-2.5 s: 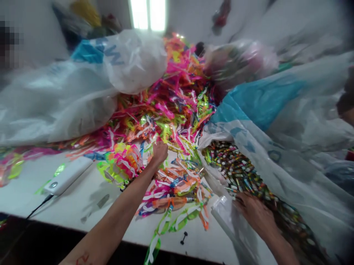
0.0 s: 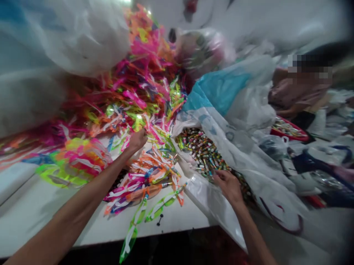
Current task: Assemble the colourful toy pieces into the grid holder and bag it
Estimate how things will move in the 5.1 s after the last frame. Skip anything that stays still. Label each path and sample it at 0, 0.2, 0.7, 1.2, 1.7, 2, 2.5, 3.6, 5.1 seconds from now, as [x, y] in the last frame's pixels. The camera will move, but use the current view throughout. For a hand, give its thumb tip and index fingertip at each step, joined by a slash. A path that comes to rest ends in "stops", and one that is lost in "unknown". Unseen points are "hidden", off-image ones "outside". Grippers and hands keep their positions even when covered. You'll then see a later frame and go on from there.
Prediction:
black grid holder: [118, 179] [118, 179] [118, 179] [118, 179] [118, 179] [118, 179] [118, 179] [102, 208] [104, 198]
green toy glasses: [148, 135] [158, 135] [174, 183] [172, 193] [168, 203] [157, 213] [94, 207] [120, 175] hidden
small patterned toy stick: [212, 174] [200, 167] [190, 174] [185, 185] [181, 195] [170, 210] [103, 236] [105, 196] hidden
green toy glasses: [133, 232] [133, 232] [133, 232] [133, 232] [133, 232] [133, 232] [133, 232] [133, 232] [112, 180]
left hand: [149, 136]/[148, 135] [153, 133]/[154, 134] [180, 181]/[180, 186] [176, 197]/[179, 199] [179, 197]/[174, 209] [170, 212]/[162, 226] [35, 158]/[46, 143] [57, 182]/[75, 162] [71, 178]/[87, 166]
right hand: [214, 174]/[212, 171] [205, 170]/[200, 168] [194, 178]/[191, 174] [190, 186]/[184, 182] [185, 197]/[178, 195] [170, 210]/[169, 211] [105, 237]/[106, 239] [104, 199]/[103, 199] [110, 195]/[112, 199]

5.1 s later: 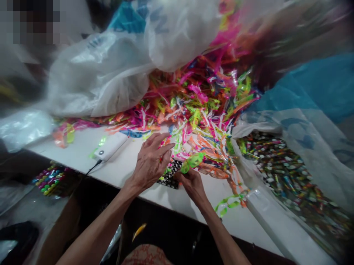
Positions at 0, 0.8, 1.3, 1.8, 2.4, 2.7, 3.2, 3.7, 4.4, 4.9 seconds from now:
black grid holder: [171, 174] [173, 173] [178, 173] [175, 173] [175, 173] [175, 173] [175, 173] [175, 173] [174, 169] [177, 169]
orange toy glasses: hidden [230, 179] [221, 171] [215, 174] [206, 177] [209, 179] [209, 176] [198, 172] [186, 175] [174, 177]
left hand: [170, 151]/[178, 145] [177, 154]/[180, 148] [180, 153]/[183, 148] [143, 131]/[168, 131] [176, 154]/[184, 148] [177, 154]/[183, 149] [177, 154]/[183, 148] [178, 154]/[183, 148] [178, 153]/[183, 149] [179, 166]/[184, 158]
right hand: [178, 174]/[180, 179] [235, 190]/[228, 181] [231, 165]/[232, 170] unknown

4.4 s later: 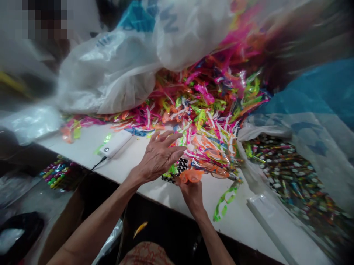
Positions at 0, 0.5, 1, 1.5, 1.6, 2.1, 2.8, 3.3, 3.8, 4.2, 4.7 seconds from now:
black grid holder: [177, 169] [180, 169] [181, 176] [180, 181] [181, 179] [181, 179] [177, 180] [176, 183] [178, 180] stops
green toy glasses: [225, 201] [225, 201] [225, 201] [215, 176] [209, 171] [200, 148] [205, 148] hidden hidden hidden hidden
orange toy glasses: [191, 176] [178, 177] [169, 184] [169, 184] [169, 184] [169, 184] hidden hidden hidden hidden hidden
orange toy glasses: hidden hidden hidden hidden hidden hidden hidden hidden [217, 146] [195, 156] [196, 156]
left hand: [183, 153]/[187, 149] [183, 167]/[188, 158] [170, 165]/[174, 166] [177, 169]/[185, 142] [175, 167]/[182, 141] [179, 164]/[186, 143] [179, 163]/[183, 143] [180, 164]/[189, 152] [181, 159]/[186, 148] stops
right hand: [178, 177]/[178, 181] [177, 180]/[174, 180] [226, 195]/[217, 181] [223, 188]/[217, 180] [216, 187]/[211, 177] [191, 165]/[189, 166] [187, 161]/[190, 166] [182, 166]/[178, 166] [228, 155]/[227, 158] [195, 174]/[196, 173] [187, 169]/[187, 174]

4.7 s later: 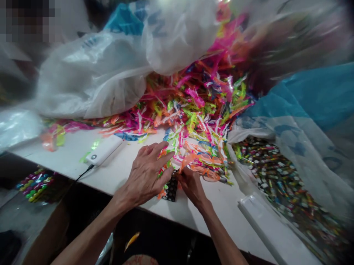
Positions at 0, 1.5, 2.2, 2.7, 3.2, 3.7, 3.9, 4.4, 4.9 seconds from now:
black grid holder: [170, 186] [169, 187] [168, 185] [168, 184] [173, 176] [167, 184] stops
orange toy glasses: [210, 175] [210, 175] [211, 178] [184, 173] [169, 171] hidden hidden hidden hidden
orange toy glasses: hidden hidden hidden hidden hidden [209, 159] [208, 161] [190, 177] [190, 176]
left hand: [172, 167]/[176, 154] [172, 166]/[177, 152] [173, 166]/[180, 158] [174, 167]/[180, 158] [179, 177]/[186, 160] [171, 166]/[179, 161] stops
right hand: [179, 175]/[179, 179] [175, 178]/[173, 177] [225, 180]/[223, 179] [186, 190]/[186, 190] [170, 182]/[168, 180] [232, 166]/[225, 164] [225, 174]/[221, 172] [207, 189]/[202, 183] [208, 190]/[208, 191]

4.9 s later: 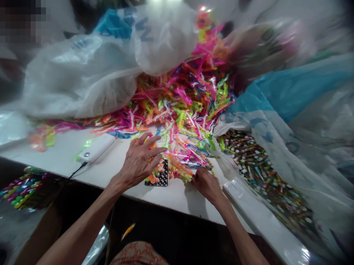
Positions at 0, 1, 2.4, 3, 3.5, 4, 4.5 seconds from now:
orange toy glasses: [180, 166] [204, 169] [214, 192] [202, 213] [220, 189] [200, 184] [200, 184]
yellow toy glasses: [181, 174] [193, 173] [200, 177] [198, 163] [190, 178] [182, 189] [190, 205]
small patterned toy stick: hidden [182, 215] outside hidden hidden hidden hidden
left hand: [160, 154]/[168, 150] [195, 175]/[196, 160] [205, 185]/[203, 194] [202, 171]/[206, 172] [188, 188]/[194, 188] [173, 197]/[181, 201] [180, 210]/[187, 217]
right hand: [196, 177]/[197, 179] [192, 202]/[185, 202] [206, 216]/[195, 218] [200, 234]/[193, 237] [199, 199]/[198, 195] [200, 227]/[194, 223] [192, 245]/[188, 238]

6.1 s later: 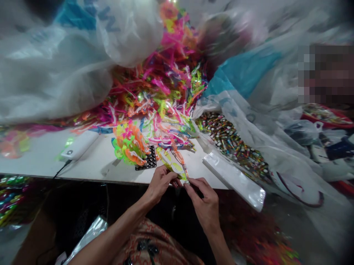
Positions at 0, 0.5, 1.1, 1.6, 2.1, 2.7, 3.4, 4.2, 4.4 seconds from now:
yellow toy glasses: [172, 164] [174, 167] [174, 168] [173, 168] [171, 168] [172, 169] [169, 170] [166, 145] [160, 146]
small patterned toy stick: [187, 185] [189, 191] [192, 194] [188, 192] [184, 190] [180, 189] [178, 192] hidden hidden
left hand: [179, 175]/[183, 177] [179, 178]/[184, 180] [179, 180]/[185, 182] [178, 181]/[182, 181] [177, 182]/[183, 180] [176, 182]/[181, 182] [182, 181]/[176, 184] [132, 142]/[134, 129] [142, 145]/[146, 131]
right hand: [188, 184]/[185, 179] [190, 190]/[190, 185] [192, 194]/[191, 188] [190, 194]/[187, 187] [188, 194]/[185, 186] [184, 192]/[181, 185] [177, 190]/[176, 200] [156, 161]/[157, 165] [151, 158]/[150, 161]

